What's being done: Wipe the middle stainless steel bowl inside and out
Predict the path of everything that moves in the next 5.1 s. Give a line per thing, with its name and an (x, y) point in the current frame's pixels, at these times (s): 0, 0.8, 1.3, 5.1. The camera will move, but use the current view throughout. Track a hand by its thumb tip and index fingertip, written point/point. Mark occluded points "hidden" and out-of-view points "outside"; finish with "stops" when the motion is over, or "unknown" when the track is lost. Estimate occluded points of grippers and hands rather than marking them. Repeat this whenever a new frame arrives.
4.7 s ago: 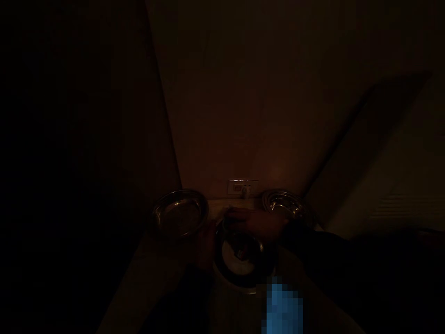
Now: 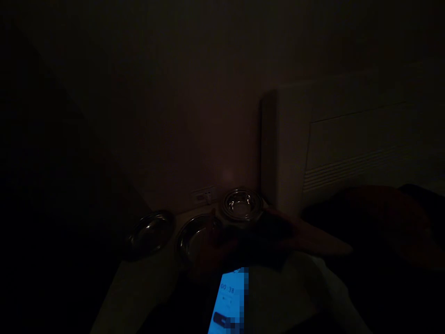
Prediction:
stainless steel bowl: (201, 240) (201, 240) (201, 239) (188, 209)
dark wiping cloth: (261, 241) (276, 237) (259, 235) (202, 214)
left hand: (234, 236)/(228, 219) (218, 240)/(219, 235) (215, 257)/(221, 250) (176, 197)/(184, 196)
right hand: (275, 242)/(262, 210) (270, 212)/(268, 210) (252, 219)/(249, 214) (197, 204)/(193, 203)

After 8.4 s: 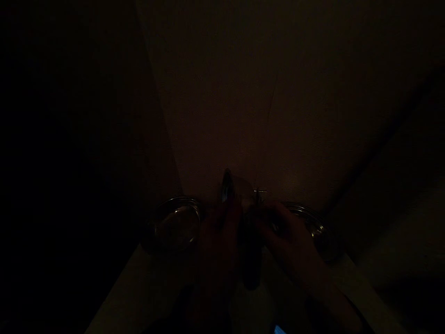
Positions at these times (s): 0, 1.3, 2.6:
stainless steel bowl: (241, 208) (252, 211) (248, 212)
dark wiping cloth: (252, 247) (262, 254) (264, 253)
left hand: (240, 197)/(242, 203) (244, 207)/(244, 215) (245, 205)/(250, 205)
right hand: (253, 216)/(252, 214) (260, 220)/(266, 217) (257, 214)/(263, 200)

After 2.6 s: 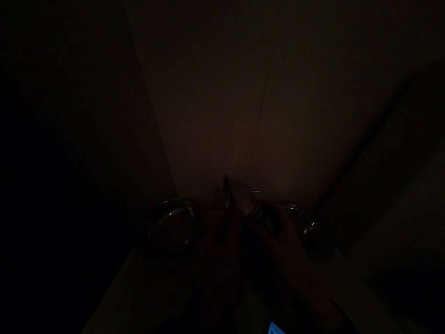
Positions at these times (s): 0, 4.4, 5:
stainless steel bowl: (241, 212) hidden (252, 227)
right hand: (249, 213)/(256, 199) (269, 240)/(257, 227) (274, 234)/(261, 221)

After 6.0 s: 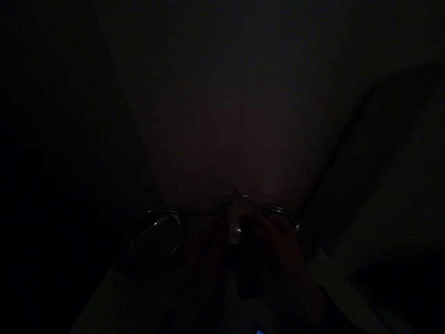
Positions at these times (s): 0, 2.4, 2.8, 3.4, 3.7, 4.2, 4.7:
left hand: (224, 223)/(224, 225) (220, 215)/(224, 211) (222, 217)/(227, 214) (230, 226)/(232, 217) (229, 231)/(232, 221) (222, 229)/(226, 217) (220, 228)/(223, 217)
right hand: (255, 246)/(243, 233) (249, 262)/(231, 256) (250, 261)/(234, 249) (254, 258)/(244, 245) (253, 257)/(241, 242) (255, 250)/(245, 238) (259, 252)/(249, 237)

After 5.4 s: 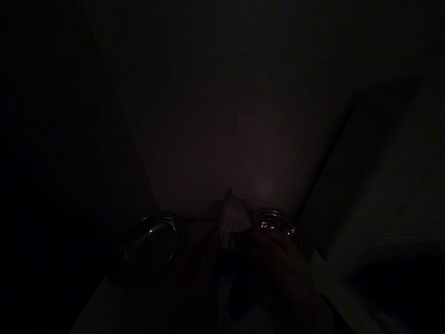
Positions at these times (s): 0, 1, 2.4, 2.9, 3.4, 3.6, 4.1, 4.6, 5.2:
stainless steel bowl: (234, 236) (234, 235) (239, 233) (242, 241) (247, 243) (249, 244) (242, 242) stops
dark wiping cloth: (243, 273) (241, 272) (243, 268) (245, 267) (247, 268) (252, 264) (247, 268) (249, 270) (245, 272)
left hand: (214, 235)/(218, 223) (211, 234)/(214, 221) (218, 230)/(224, 217) (222, 262)/(229, 241) unknown
right hand: (257, 254)/(246, 241) (258, 255)/(245, 239) (244, 276)/(228, 267) (249, 264)/(233, 253) (253, 265)/(235, 254) (255, 253)/(241, 237) (252, 260)/(240, 248) stops

